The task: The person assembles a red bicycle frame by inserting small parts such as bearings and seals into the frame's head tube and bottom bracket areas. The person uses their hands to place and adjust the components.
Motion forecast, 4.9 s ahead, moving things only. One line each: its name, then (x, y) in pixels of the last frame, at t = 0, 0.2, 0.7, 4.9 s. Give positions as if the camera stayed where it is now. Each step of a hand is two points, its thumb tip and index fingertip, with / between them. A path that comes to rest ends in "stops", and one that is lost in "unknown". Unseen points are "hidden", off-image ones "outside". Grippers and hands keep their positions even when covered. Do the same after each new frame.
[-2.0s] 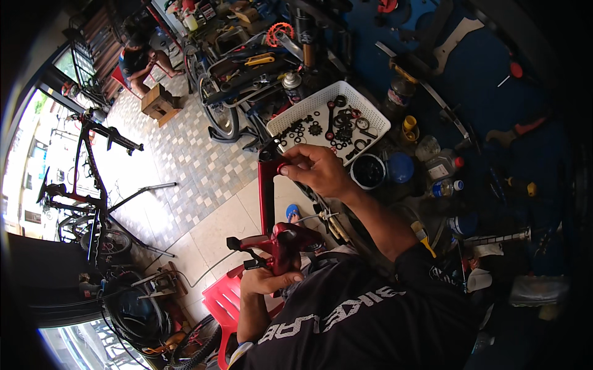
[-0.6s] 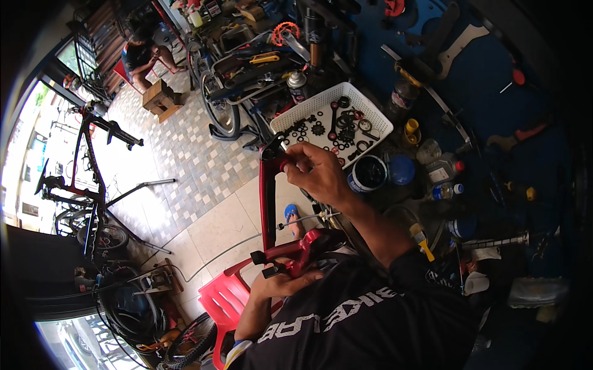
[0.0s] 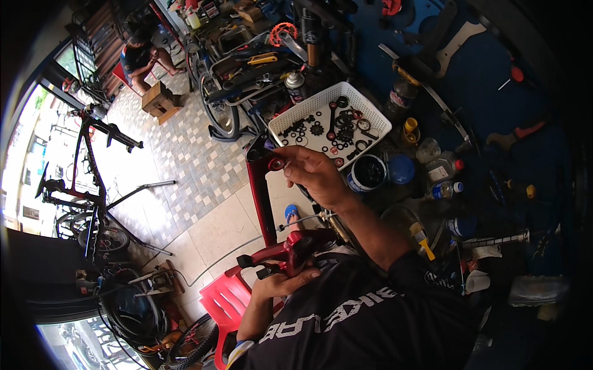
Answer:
red bicycle rear frame section: (273, 236) (273, 236) (264, 237) (258, 221)
left hand: (315, 276)/(308, 265) (318, 276)/(311, 264) (326, 276)/(316, 258) (279, 227)/(279, 233)
right hand: (285, 172)/(274, 154) (286, 172)/(275, 155) (286, 171)/(279, 158) (273, 183)/(275, 171)

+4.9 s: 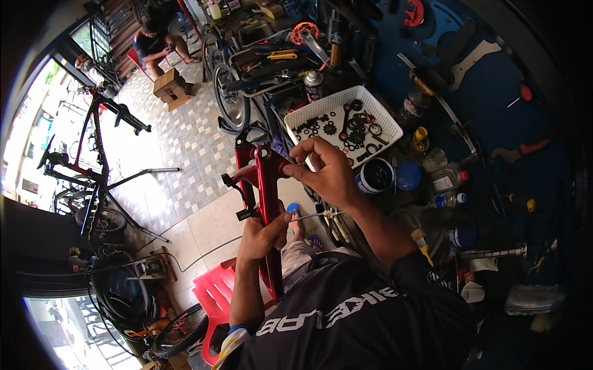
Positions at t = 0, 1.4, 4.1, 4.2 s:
red bicycle rear frame section: (268, 205) (270, 194) (258, 199) (257, 197)
left hand: (287, 214)/(286, 221) (293, 211)/(286, 216) (282, 218)/(275, 215) (280, 214)/(273, 212)
right hand: (288, 169)/(291, 157) (299, 167)/(291, 158) (288, 167)/(279, 154) (285, 161)/(276, 148)

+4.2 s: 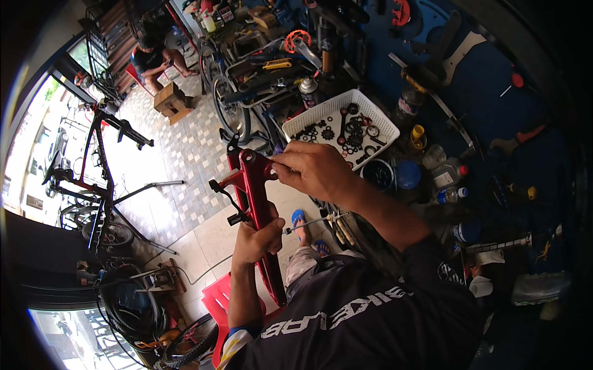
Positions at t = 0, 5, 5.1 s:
red bicycle rear frame section: (258, 205) (287, 228) (288, 228)
left hand: (282, 221)/(275, 219) (314, 198)/(311, 213) (315, 198)/(311, 212)
right hand: (283, 170)/(274, 157) (303, 181)/(296, 174) (302, 180)/(296, 174)

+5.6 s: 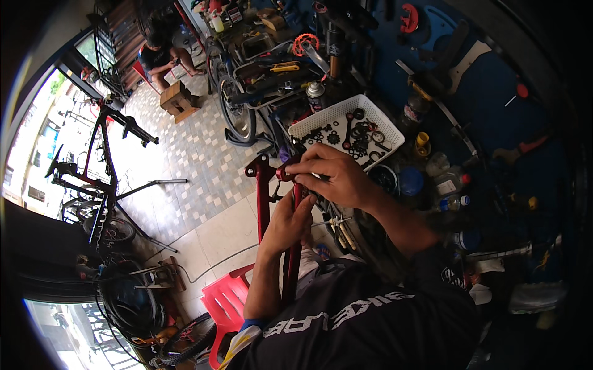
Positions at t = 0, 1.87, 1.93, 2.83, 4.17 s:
left hand: (314, 197)/(312, 200) (314, 208)/(310, 220) (315, 208)/(311, 221) (319, 203)/(314, 219) (318, 208)/(311, 209)
right hand: (302, 180)/(291, 167) (315, 185)/(292, 180) (315, 184)/(292, 182) (315, 170)/(301, 154) (328, 191)/(307, 186)

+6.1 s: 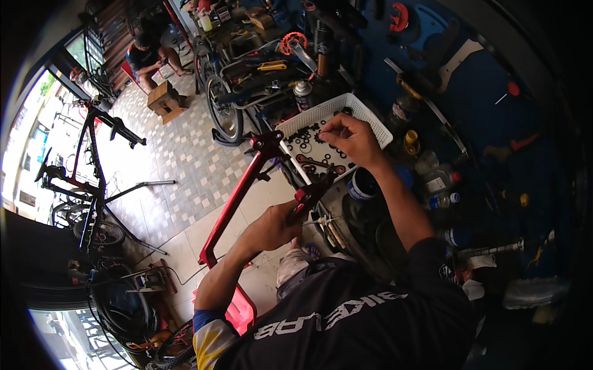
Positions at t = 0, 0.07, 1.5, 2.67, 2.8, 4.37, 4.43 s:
red bicycle rear frame section: (252, 190) (253, 191) (269, 197) stops
left hand: (298, 227)/(301, 217) (301, 231)/(304, 220) (329, 244)/(332, 228) (329, 247)/(333, 233) (329, 248)/(333, 232) (329, 242)/(329, 231) (328, 242)/(330, 228)
right hand: (326, 138)/(328, 132) (319, 141)/(321, 134) (304, 158)/(296, 151) (304, 159)/(299, 155) (304, 159)/(299, 155) (301, 156)/(290, 138) (302, 156)/(290, 137)

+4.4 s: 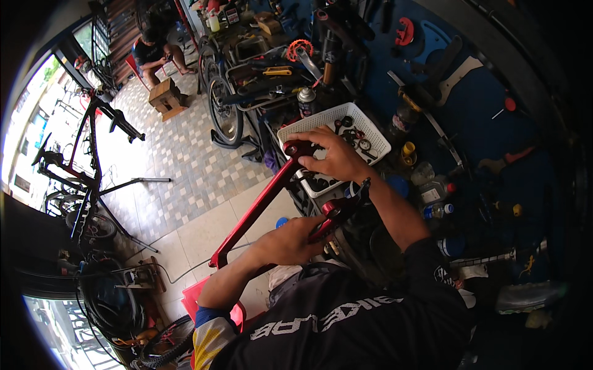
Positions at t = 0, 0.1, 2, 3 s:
red bicycle rear frame section: (267, 196) (267, 196) (272, 203) (277, 203)
left hand: (326, 245)/(326, 234) (325, 245)/(327, 232) (329, 254)/(332, 239) (337, 257)/(330, 246)

